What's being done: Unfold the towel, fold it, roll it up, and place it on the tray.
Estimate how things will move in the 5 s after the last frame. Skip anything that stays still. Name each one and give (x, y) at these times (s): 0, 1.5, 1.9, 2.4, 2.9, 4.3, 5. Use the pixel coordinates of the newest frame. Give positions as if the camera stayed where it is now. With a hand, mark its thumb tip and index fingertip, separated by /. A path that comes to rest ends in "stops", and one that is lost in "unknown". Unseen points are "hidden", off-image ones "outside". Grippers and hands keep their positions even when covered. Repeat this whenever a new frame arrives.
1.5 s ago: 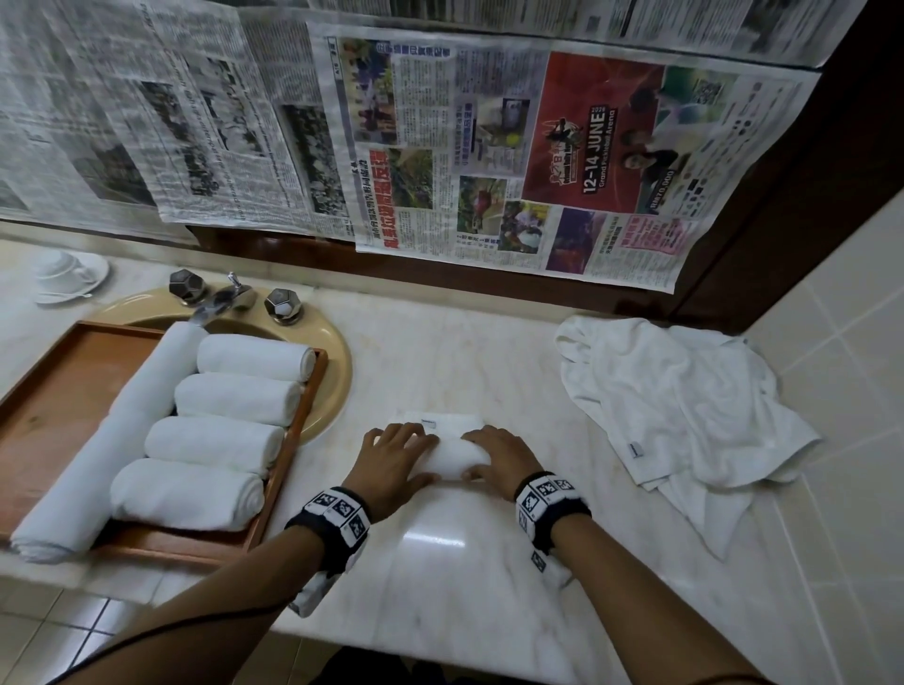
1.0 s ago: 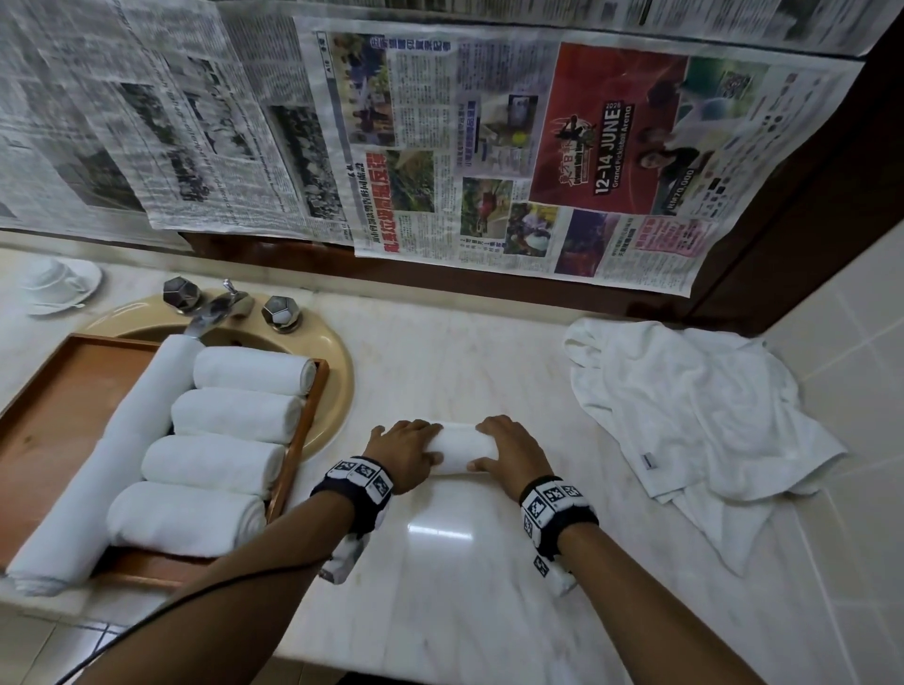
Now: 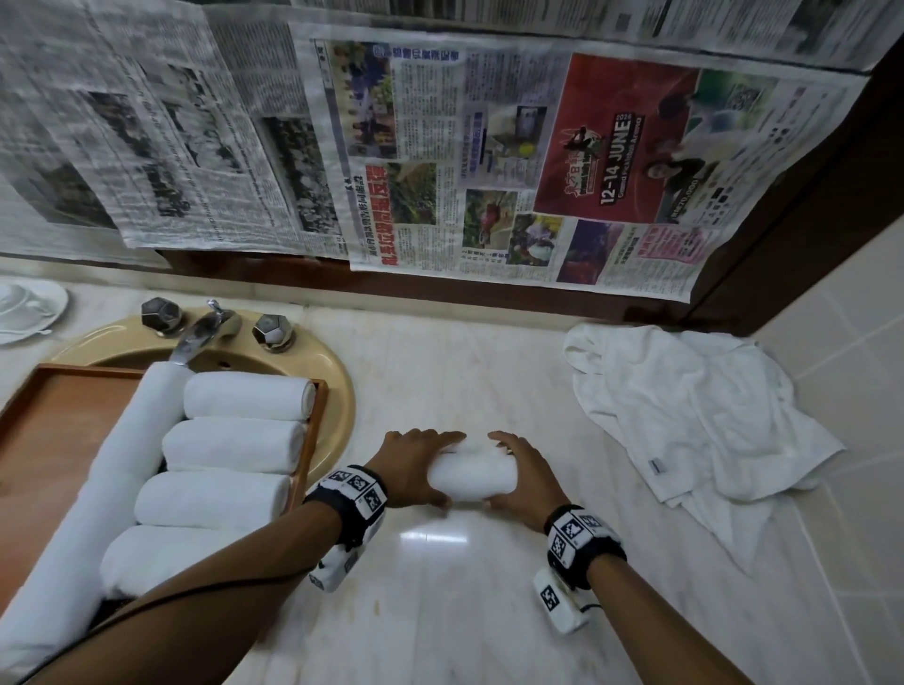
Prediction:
rolled white hand towel: (468, 473) outside hidden hidden hidden hidden hidden
left hand: (450, 508)/(459, 436) outside unknown
right hand: (482, 508)/(489, 438) (258, 496)/(246, 483) unknown

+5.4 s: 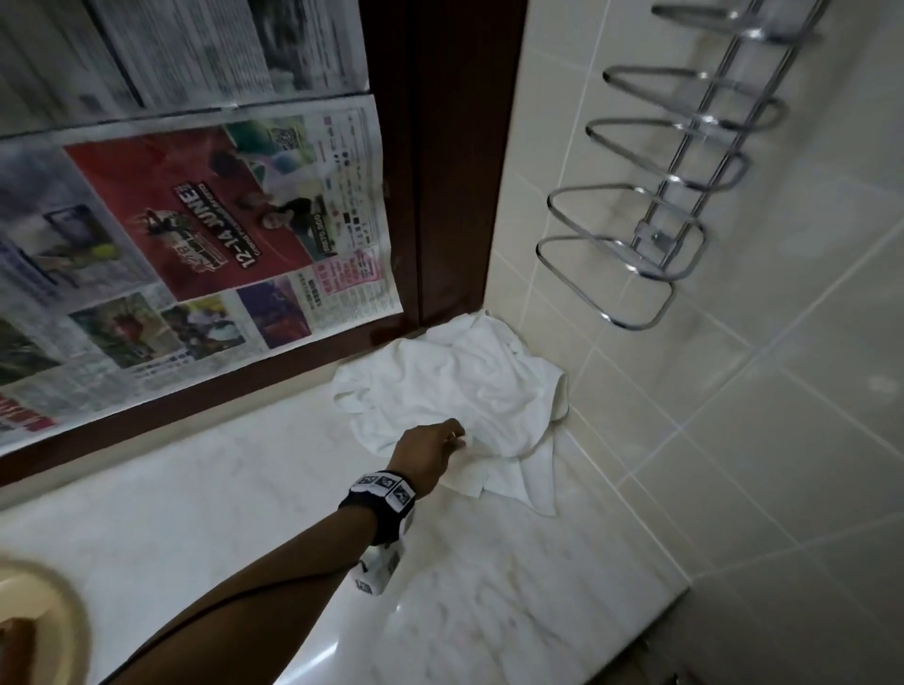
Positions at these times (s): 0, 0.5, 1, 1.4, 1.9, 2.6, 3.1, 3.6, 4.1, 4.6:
white hand towel with label: hidden hidden (257, 590) outside hidden outside outside outside hidden hidden

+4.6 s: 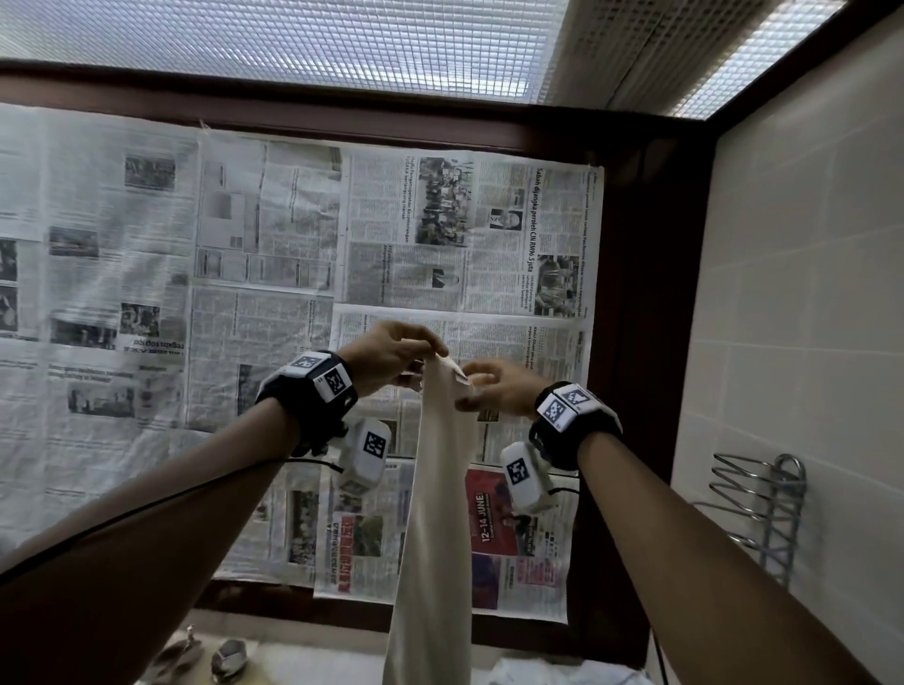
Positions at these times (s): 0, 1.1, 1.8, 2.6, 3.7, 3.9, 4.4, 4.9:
white hand towel with label: (435, 558) (438, 521) (404, 558) (393, 613) outside outside outside outside
left hand: (439, 352)/(443, 358) (385, 309)/(399, 301) (368, 329)/(383, 317) (319, 326)/(348, 311) (334, 681)/(347, 681) (349, 655)/(360, 657) (364, 617)/(378, 614) outside
right hand: (458, 408)/(454, 384) (499, 325)/(497, 320) (498, 341)/(492, 335) (484, 324)/(476, 340) outside (436, 667)/(441, 668) (438, 622)/(444, 627) outside

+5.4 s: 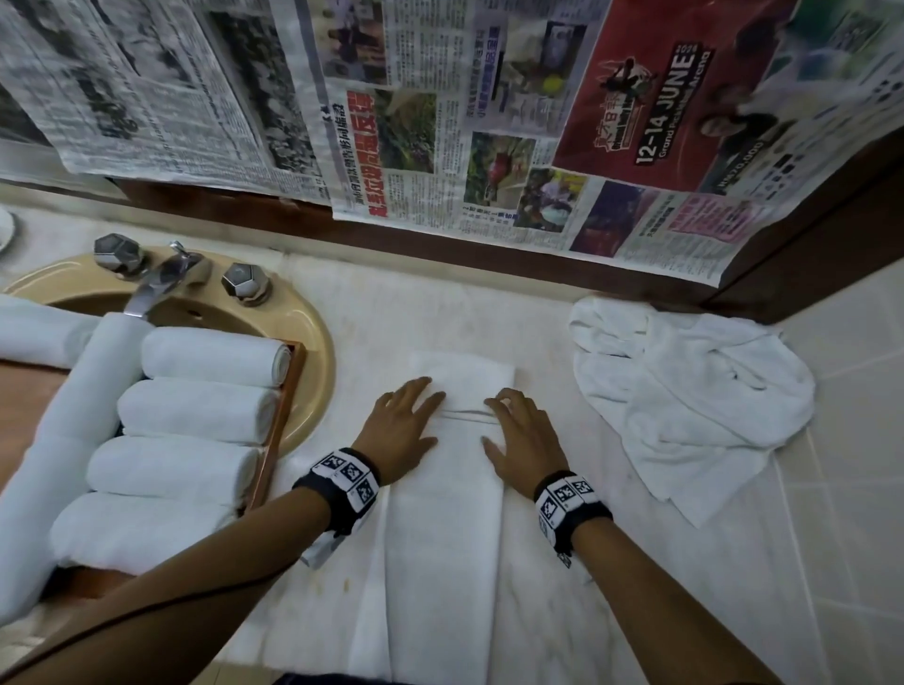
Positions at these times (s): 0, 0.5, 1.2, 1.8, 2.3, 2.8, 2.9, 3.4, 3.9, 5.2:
white hand towel with label: (442, 551) (452, 500) (459, 456) (460, 446) stops
left hand: (434, 440)/(438, 393) (443, 394)/(449, 351) (458, 345)/(457, 305) (458, 368)/(457, 333) (449, 406)/(452, 370) (453, 435)/(453, 395) (459, 451)/(461, 410) (440, 486)/(442, 441) (437, 537)/(433, 486) outside/(417, 680)
right hand: (486, 442)/(490, 407) (482, 408)/(490, 361) (484, 360)/(491, 323) (483, 377)/(491, 344) (486, 426)/(495, 392) (486, 449)/(494, 419) (481, 460)/(485, 422) (487, 504)/(497, 472) (489, 566)/(499, 527) outside/(489, 675)

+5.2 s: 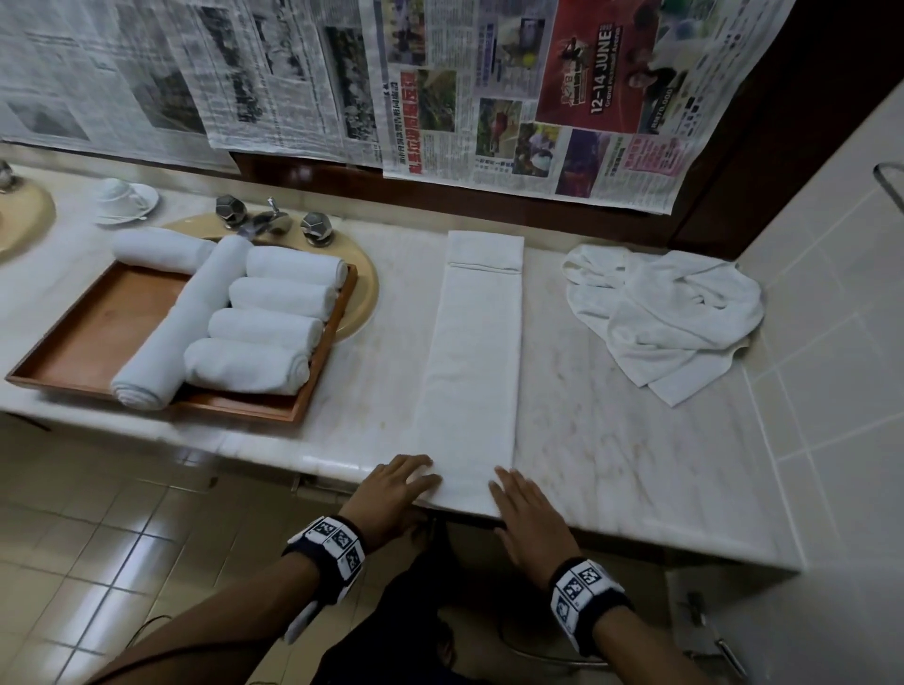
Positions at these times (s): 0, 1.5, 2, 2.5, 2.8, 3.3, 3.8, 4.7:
left hand: (419, 524)/(435, 487) (416, 482)/(420, 471) (418, 464)/(416, 466) (423, 464)/(421, 464) (425, 470)/(422, 459) (425, 434)/(422, 412) (421, 465)/(423, 446) (435, 445)/(429, 432)
right hand: (498, 554)/(494, 499) (486, 536)/(492, 505) (497, 480)/(494, 478) (497, 475)/(496, 475) (498, 487)/(497, 472) (505, 449)/(509, 446) (497, 474)/(498, 451) (501, 444)/(506, 438)

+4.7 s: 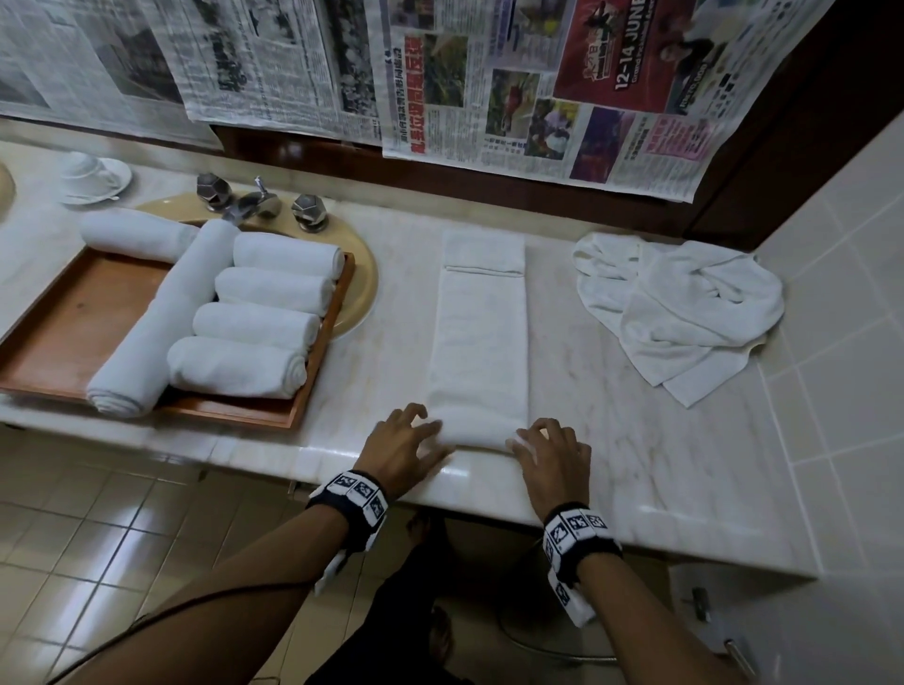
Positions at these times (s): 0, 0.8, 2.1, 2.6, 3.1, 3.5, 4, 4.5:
white hand towel with label: (480, 350) (477, 364) (477, 351) (476, 348) (478, 336) (476, 333) (473, 334) (473, 325)
left hand: (445, 451)/(437, 437) (424, 437)/(429, 416) (427, 412)/(430, 389) (438, 433)/(432, 400) (436, 390)/(435, 371) (436, 367)/(435, 356) (431, 397)/(436, 364) (436, 362)/(438, 346)
right hand: (514, 449)/(519, 443) (515, 441)/(527, 437) (515, 409)/(526, 410) (509, 442)/(516, 414) (515, 396)/(517, 383) (517, 368)/(525, 368) (509, 409)/(511, 379) (510, 371)/(525, 357)

